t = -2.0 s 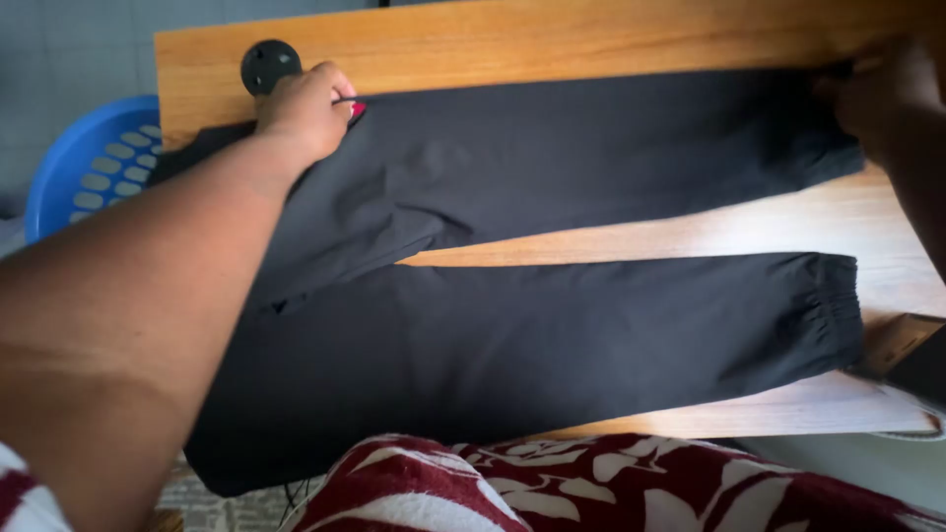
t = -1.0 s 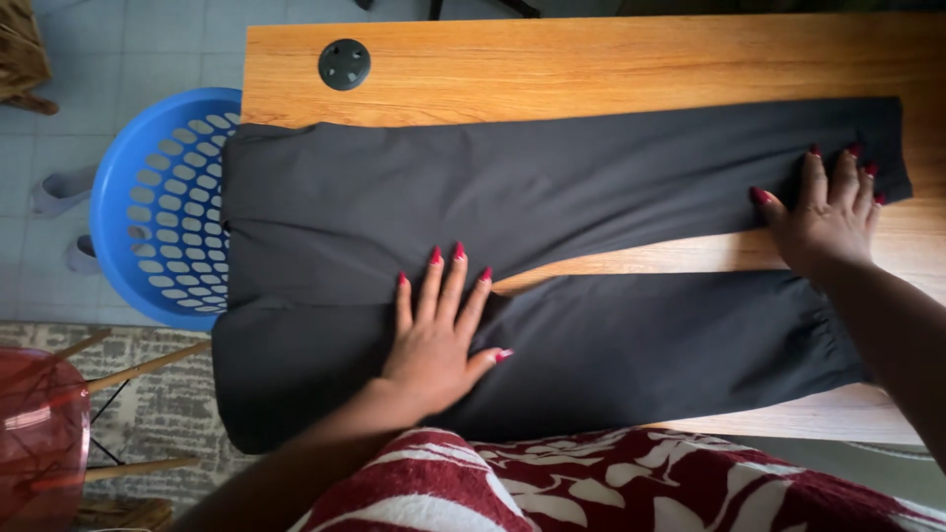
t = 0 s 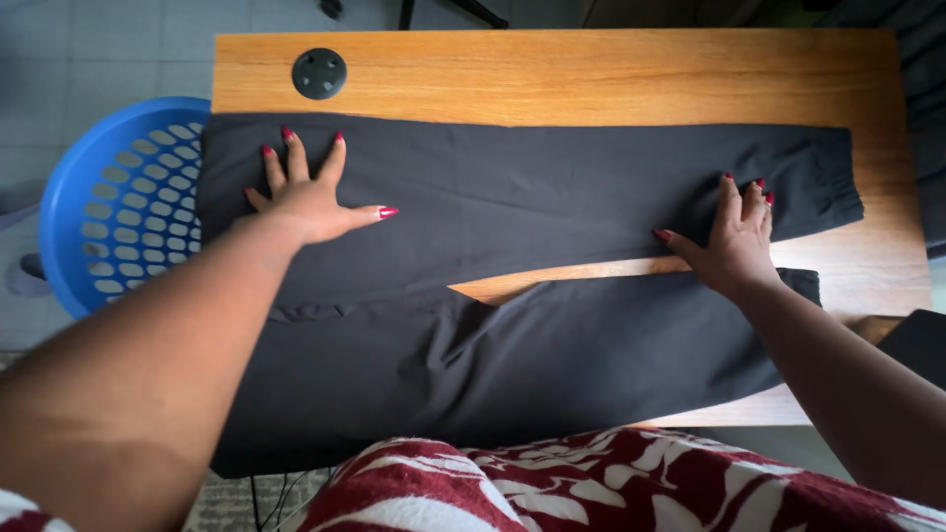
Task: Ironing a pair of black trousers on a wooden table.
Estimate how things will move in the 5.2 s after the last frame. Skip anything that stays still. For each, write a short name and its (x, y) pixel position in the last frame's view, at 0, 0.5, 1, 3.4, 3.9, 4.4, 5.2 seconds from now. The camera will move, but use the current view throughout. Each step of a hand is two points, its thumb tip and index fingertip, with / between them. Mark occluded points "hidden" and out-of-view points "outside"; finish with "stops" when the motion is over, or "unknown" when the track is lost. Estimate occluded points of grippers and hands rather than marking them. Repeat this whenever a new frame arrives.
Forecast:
white and pale blue iron: (916, 355) (916, 355) (916, 355) (916, 355) (844, 242) (544, 201) (452, 174)
left hand: (390, 216)/(338, 137) (439, 250)/(408, 176) (440, 323)/(426, 254) (483, 327)/(474, 256) (485, 323)/(473, 254) (481, 323)/(468, 254) (460, 319)/(429, 260)
right hand: (665, 242)/(733, 175) (669, 251)/(731, 196) (666, 270)/(713, 220) unknown

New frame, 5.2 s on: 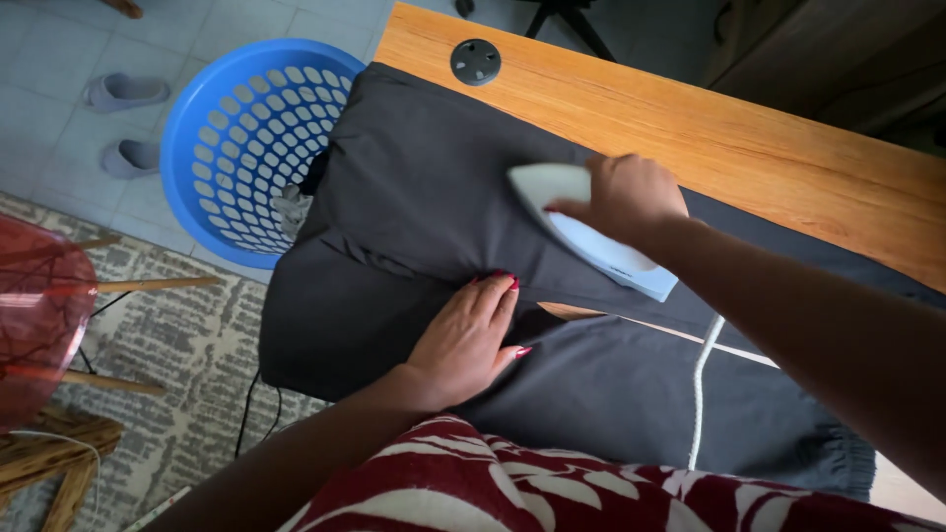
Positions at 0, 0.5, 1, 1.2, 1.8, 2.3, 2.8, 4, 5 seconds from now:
white and pale blue iron: (599, 229) (545, 217) (521, 231) (506, 208) (478, 183) (652, 220) (698, 255) (862, 330) (729, 303)
left hand: (523, 353)/(512, 285) (519, 355)/(508, 281) (450, 307)/(423, 234) (453, 310)/(425, 235) (434, 291)/(373, 218) (449, 281)/(395, 212) (517, 317)/(509, 235) (540, 354)/(544, 281) (534, 355)/(537, 280)
right hand: (545, 214)/(595, 178) (500, 220)/(545, 177) (479, 233)/(510, 191) (463, 196)/(507, 162) (436, 175)/(485, 134) (609, 195)/(668, 172) (645, 242)/(691, 199) (776, 352)/(789, 290) (682, 319)/(701, 262)

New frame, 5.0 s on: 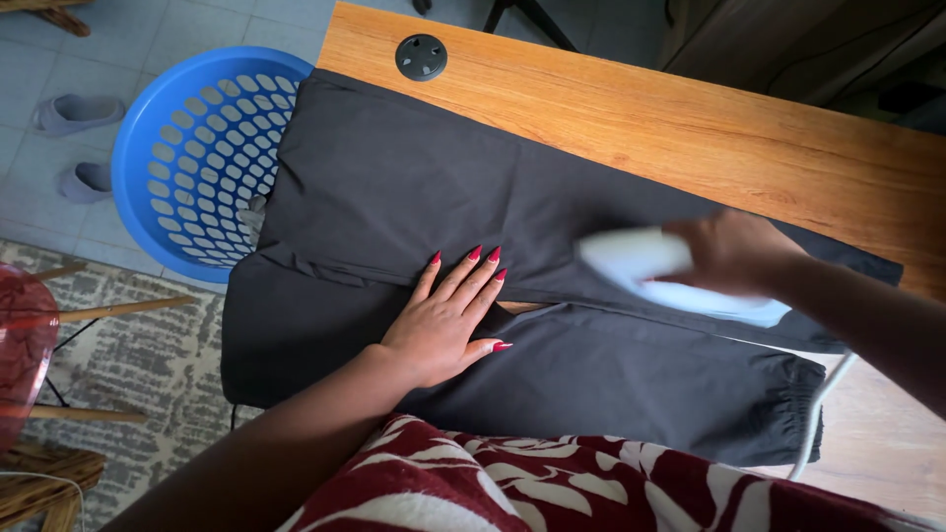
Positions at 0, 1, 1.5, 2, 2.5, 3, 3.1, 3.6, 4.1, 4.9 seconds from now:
white and pale blue iron: (684, 275) (566, 221) (535, 200) (474, 205) (459, 170) (557, 205) (565, 219) (533, 209) (577, 237) (677, 277)
left hand: (502, 347)/(499, 272) (496, 354)/(488, 277) (451, 328)/(414, 260) (442, 332)/(413, 263) (394, 290)/(350, 227) (396, 290)/(360, 225) (400, 289)/(358, 222) (451, 325)/(439, 253) (501, 324)/(483, 246) (513, 333)/(511, 253)
right hand: (644, 295)/(660, 238) (522, 244)/(541, 187) (479, 191)/(530, 160) (432, 235)/(440, 175) (397, 157)/(461, 140) (512, 217)/(543, 181) (519, 231)/(546, 191) (491, 226)/(513, 175) (530, 239)/(562, 194) (630, 277)/(668, 241)

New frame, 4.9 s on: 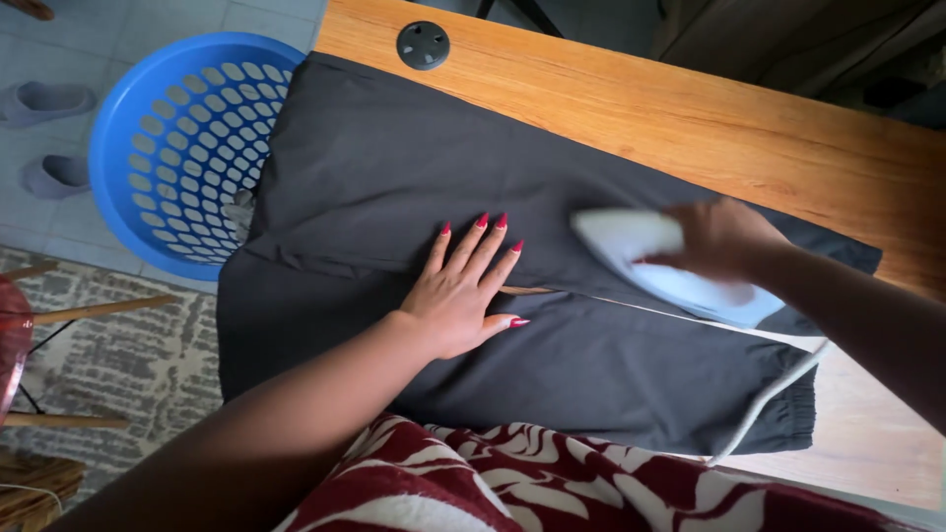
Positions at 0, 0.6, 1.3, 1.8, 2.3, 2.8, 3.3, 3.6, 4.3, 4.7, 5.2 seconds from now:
white and pale blue iron: (680, 266) (672, 251) (763, 251) (823, 277) (820, 256) (687, 246) (638, 245) (594, 229) (565, 233) (538, 167) (482, 186)
left hand: (516, 323)/(514, 244) (506, 324)/(517, 254) (536, 341)/(545, 264) (536, 341)/(547, 264) (531, 342)/(540, 267) (529, 343)/(535, 265) (507, 317)/(495, 235) (494, 318)/(479, 235) (479, 322)/(479, 246) (484, 321)/(477, 245) (472, 313)/(432, 234)
right hand: (633, 266)/(671, 230) (626, 262)/(647, 211) (719, 251)/(760, 207) (766, 280)/(794, 239) (743, 287)/(764, 229) (636, 250)/(665, 198) (587, 267)/(608, 215) (544, 239)/(569, 186) (519, 248)/(546, 199) (485, 162)/(539, 150) (428, 183)/(487, 184)

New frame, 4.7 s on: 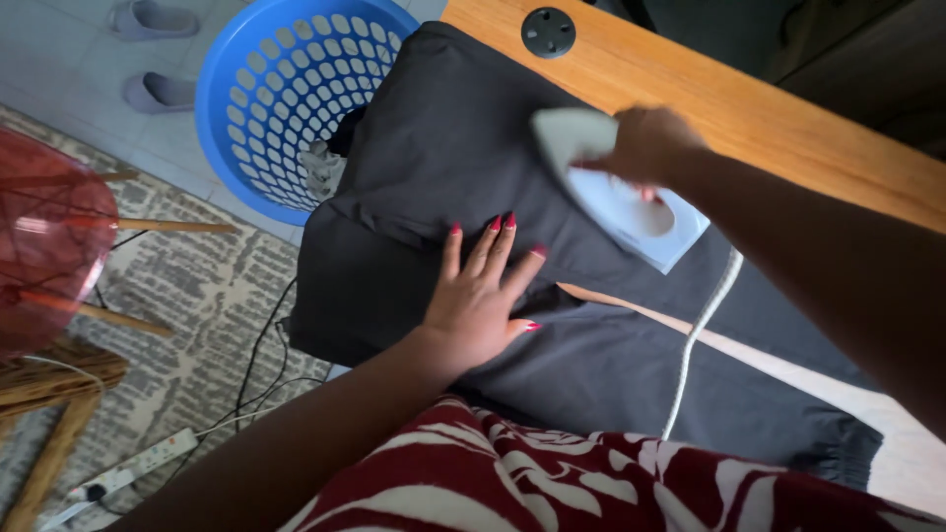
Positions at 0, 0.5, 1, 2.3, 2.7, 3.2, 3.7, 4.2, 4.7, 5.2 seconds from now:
white and pale blue iron: (621, 189) (561, 195) (673, 270) (728, 303) (722, 281) (784, 307) (806, 338) (864, 351) (840, 351) (808, 337)
left hand: (532, 331)/(545, 254) (522, 320)/(502, 232) (515, 327)/(505, 241) (570, 360)/(576, 265) (580, 378)/(599, 288) (577, 378)/(601, 290) (596, 362)/(617, 289) (587, 361)/(617, 290) (615, 302)/(621, 238) (600, 305)/(609, 219)
right hand: (569, 171)/(625, 172) (507, 180)/(566, 194) (615, 277)/(637, 225) (675, 292)/(705, 259) (668, 285)/(704, 232) (728, 294)/(758, 274) (747, 348)/(768, 291) (801, 354)/(830, 299) (788, 343)/(822, 297) (747, 348)/(773, 281)

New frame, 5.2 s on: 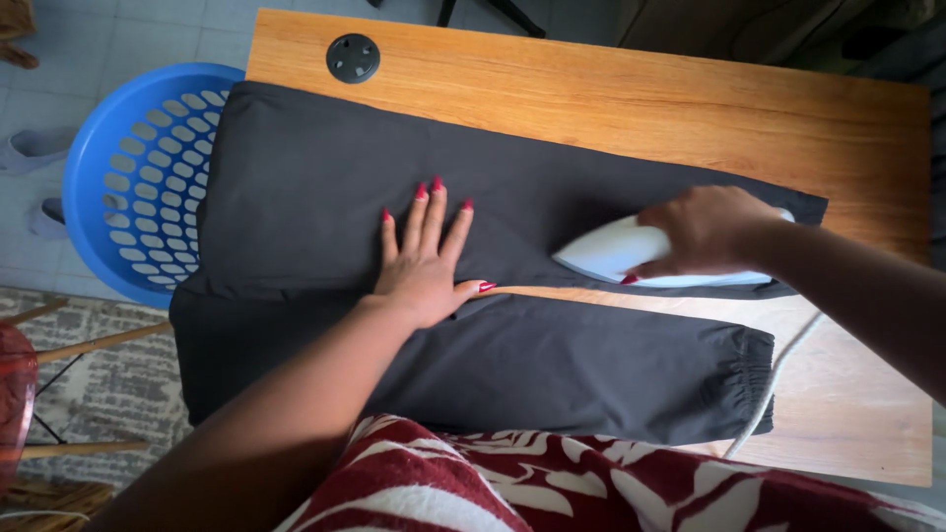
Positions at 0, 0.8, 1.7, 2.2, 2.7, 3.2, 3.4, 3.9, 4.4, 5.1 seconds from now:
white and pale blue iron: (673, 251) (566, 241) (491, 199) (472, 202) (419, 213) (395, 214) (419, 173) (524, 235) (630, 236) (744, 249)
left hand: (486, 286)/(468, 203) (461, 279)/(415, 189) (428, 282)/(347, 188) (392, 273)/(292, 199) (367, 269)/(269, 202) (365, 277)/(276, 213) (367, 275)/(274, 210) (419, 300)/(382, 225) (439, 302)/(399, 226) (490, 326)/(472, 245)
right hand: (623, 280)/(635, 210) (515, 279)/(530, 220) (431, 201)/(493, 163) (414, 190)/(480, 164) (373, 226)/(412, 169) (345, 231)/(365, 164) (349, 176)/(422, 147) (476, 255)/(505, 196) (570, 233)/(630, 204) (690, 257)/(729, 206)

